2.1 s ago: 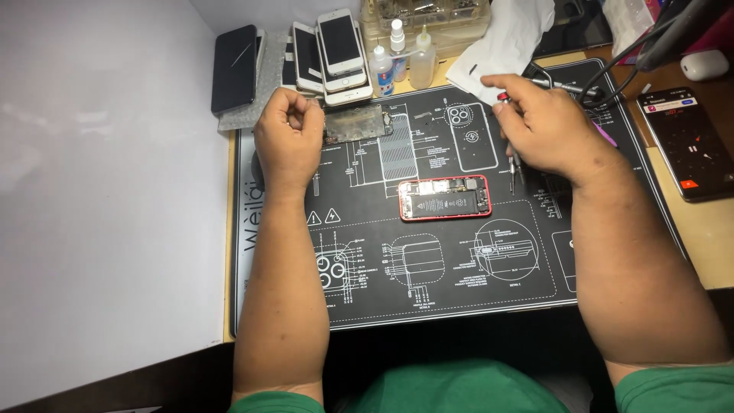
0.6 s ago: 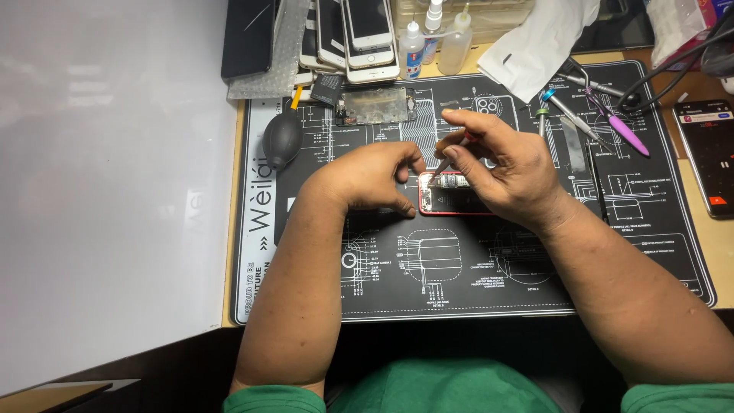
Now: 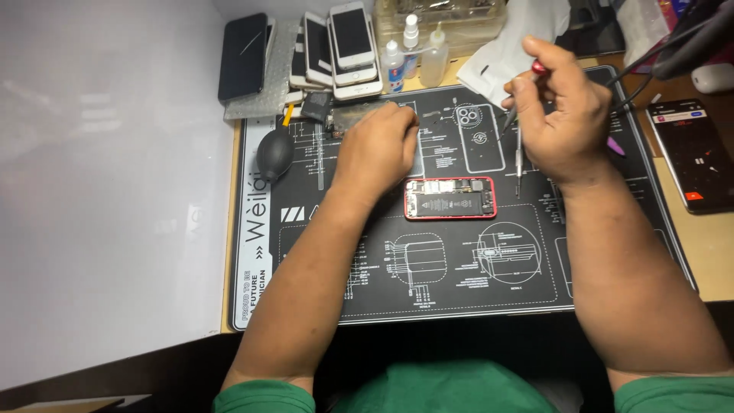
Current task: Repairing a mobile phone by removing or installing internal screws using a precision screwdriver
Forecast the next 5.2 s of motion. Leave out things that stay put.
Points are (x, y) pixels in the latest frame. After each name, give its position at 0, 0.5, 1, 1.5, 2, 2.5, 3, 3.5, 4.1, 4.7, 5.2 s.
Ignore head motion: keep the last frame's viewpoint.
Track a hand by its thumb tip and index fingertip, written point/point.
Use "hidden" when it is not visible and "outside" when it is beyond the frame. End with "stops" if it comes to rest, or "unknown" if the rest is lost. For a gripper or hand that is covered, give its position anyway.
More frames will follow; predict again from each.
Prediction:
red-capped silver precision screwdriver: (522, 95) (530, 95) (518, 100) (516, 101) (519, 105) (510, 109) (506, 111) (501, 103) (458, 140) (446, 151) (432, 154)
left hand: (415, 131)/(410, 129) (426, 124)/(435, 100) (424, 125)/(434, 107) (425, 124)/(433, 105) (427, 127)/(427, 109) (432, 121)/(436, 110) (420, 124)/(425, 109) (411, 150)/(406, 130) (416, 182)/(401, 143) (418, 192)/(414, 171) (399, 200)/(387, 171)
right hand: (520, 76)/(527, 45) (528, 75)/(531, 42) (517, 83)/(520, 50) (513, 84)/(514, 53) (512, 86)/(512, 55) (505, 92)/(505, 59) (501, 92)/(506, 56) (505, 88)/(514, 44) (455, 164)/(435, 161) (439, 185)/(429, 182) (423, 179)/(430, 182)

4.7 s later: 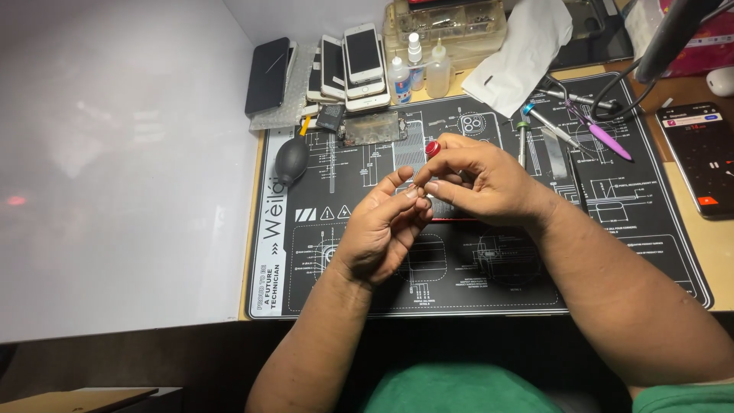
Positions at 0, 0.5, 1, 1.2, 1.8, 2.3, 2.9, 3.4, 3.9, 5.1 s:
red-capped silver precision screwdriver: (435, 155) (426, 160) (417, 176) (416, 175) (417, 174) (456, 145) (579, 187) (540, 166) stops
black tweezers: (577, 184) (577, 184) (577, 184) (577, 184) (577, 184) (577, 184) (577, 184) (577, 184) (576, 192) (427, 153)
left hand: (413, 194)/(412, 175) (398, 202)/(388, 176) (394, 224)/(396, 219) (394, 224)/(395, 217) (386, 224)/(386, 216) (406, 222)/(404, 213) (374, 129)/(377, 136) (383, 153)/(384, 157) (379, 150)/(379, 153) (381, 161)/(384, 161)
right hand: (429, 186)/(420, 183) (420, 183)/(428, 186) (415, 196)/(422, 200) (414, 197)/(423, 197) (414, 196)/(424, 196) (465, 154)/(446, 155) (546, 172)/(545, 169) (561, 156)/(578, 163) (568, 156)/(583, 159) (422, 186)/(424, 178)

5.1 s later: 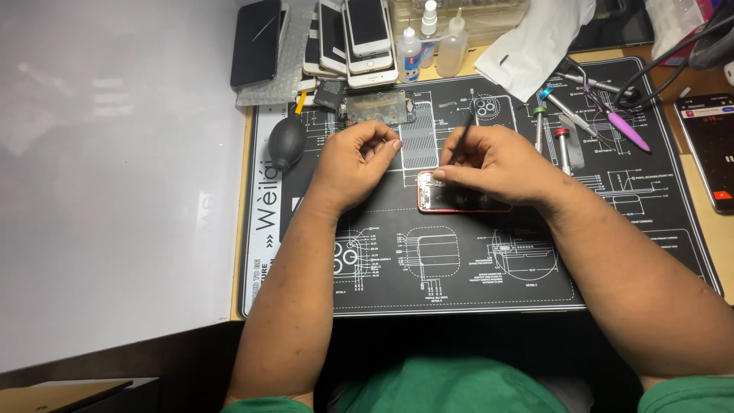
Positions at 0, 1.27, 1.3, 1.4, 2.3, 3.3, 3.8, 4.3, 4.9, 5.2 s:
black tweezers: (461, 140) (468, 153) (468, 153) (471, 151) (488, 129) (492, 120) (484, 123) (484, 125) (489, 121) (488, 120)
left hand: (393, 146)/(396, 145) (396, 151)/(399, 150) (396, 153)/(400, 153) (401, 159)/(406, 159) (426, 167)/(426, 153) (408, 144)/(411, 137) (416, 141)/(412, 134) (416, 143)/(417, 139) (421, 137)/(420, 131) (422, 137)/(420, 131)
right hand: (437, 174)/(439, 166) (439, 176)/(442, 178) (440, 175)/(442, 178) (436, 172)/(440, 172) (453, 139)/(453, 143) (455, 128)/(454, 120) (450, 130)/(451, 123) (449, 132)/(452, 125) (454, 126)/(457, 122) (454, 127)/(457, 121)

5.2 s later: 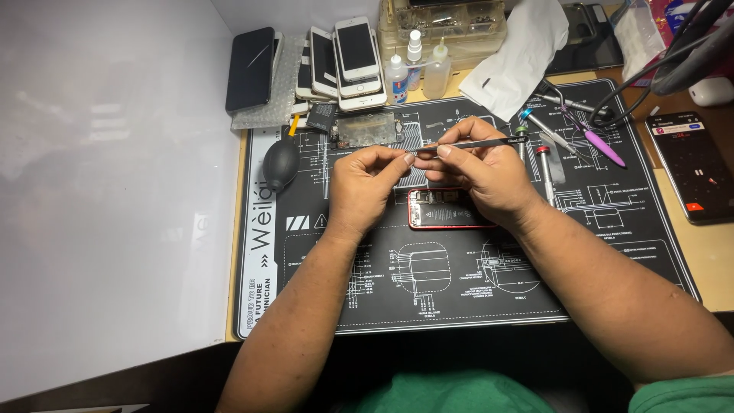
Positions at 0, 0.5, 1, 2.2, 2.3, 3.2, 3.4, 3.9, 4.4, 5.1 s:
black tweezers: (468, 145) (470, 142) (453, 173) (457, 172) (458, 172) (466, 172) (472, 166) (499, 175) (453, 193) (451, 194)
left hand: (410, 158)/(408, 151) (410, 166)/(407, 155) (395, 200)/(396, 203) (411, 208)/(400, 210) (413, 209)/(401, 206) (407, 240)/(414, 223) (403, 229)/(408, 208) (395, 218)/(404, 208) (396, 228)/(411, 221) (395, 226)/(412, 220)
right hand: (439, 148)/(442, 142) (440, 146)/(446, 141) (431, 193)/(432, 191) (426, 195)/(429, 193) (425, 195)/(429, 193) (428, 192)/(430, 191) (433, 183)/(432, 181) (452, 176)/(442, 169) (429, 201)/(428, 196) (427, 203)/(427, 196)

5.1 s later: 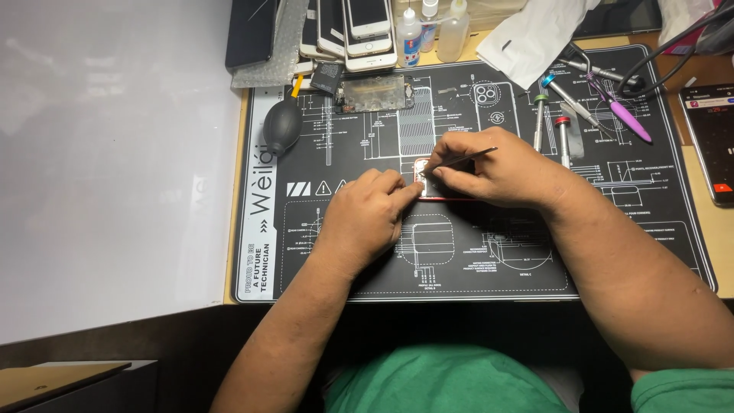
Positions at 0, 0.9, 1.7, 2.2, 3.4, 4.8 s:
red-capped silver precision screwdriver: (564, 145) (564, 145) (563, 147) (542, 55) (436, 137) (450, 141)
black tweezers: (461, 159) (613, 132) (613, 128) stops
left hand: (400, 196)/(418, 190) (392, 199)/(414, 177) (403, 195)/(413, 185) (399, 190)/(407, 180) (398, 173)/(393, 162) (396, 171)/(390, 184)
right hand: (435, 172)/(435, 165) (586, 141)/(609, 148) (560, 155)/(588, 158) (517, 67)/(525, 57) (441, 146)/(432, 132) (442, 152)/(437, 142)

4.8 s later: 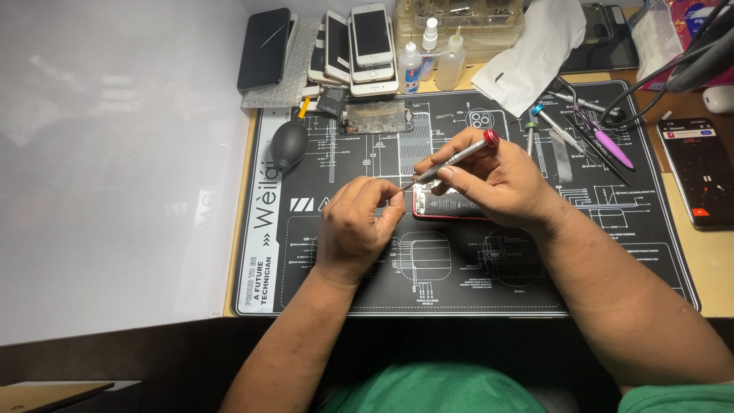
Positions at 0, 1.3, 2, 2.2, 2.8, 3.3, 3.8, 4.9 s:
red-capped silver precision screwdriver: (451, 162) (443, 162) (441, 162) (437, 167) (424, 167) (422, 172) stops
left hand: (397, 189)/(392, 201) (402, 207)/(399, 211) (405, 210)/(414, 205) (408, 218)/(416, 207) (411, 215)/(418, 207) (414, 215)/(410, 218) stops
right hand: (441, 173)/(436, 163) (434, 168)/(433, 167) (432, 169)/(430, 165) (431, 176)/(433, 167) (427, 180)/(415, 155) (415, 182)/(404, 142) (422, 169)/(403, 140) (419, 172)/(404, 151)

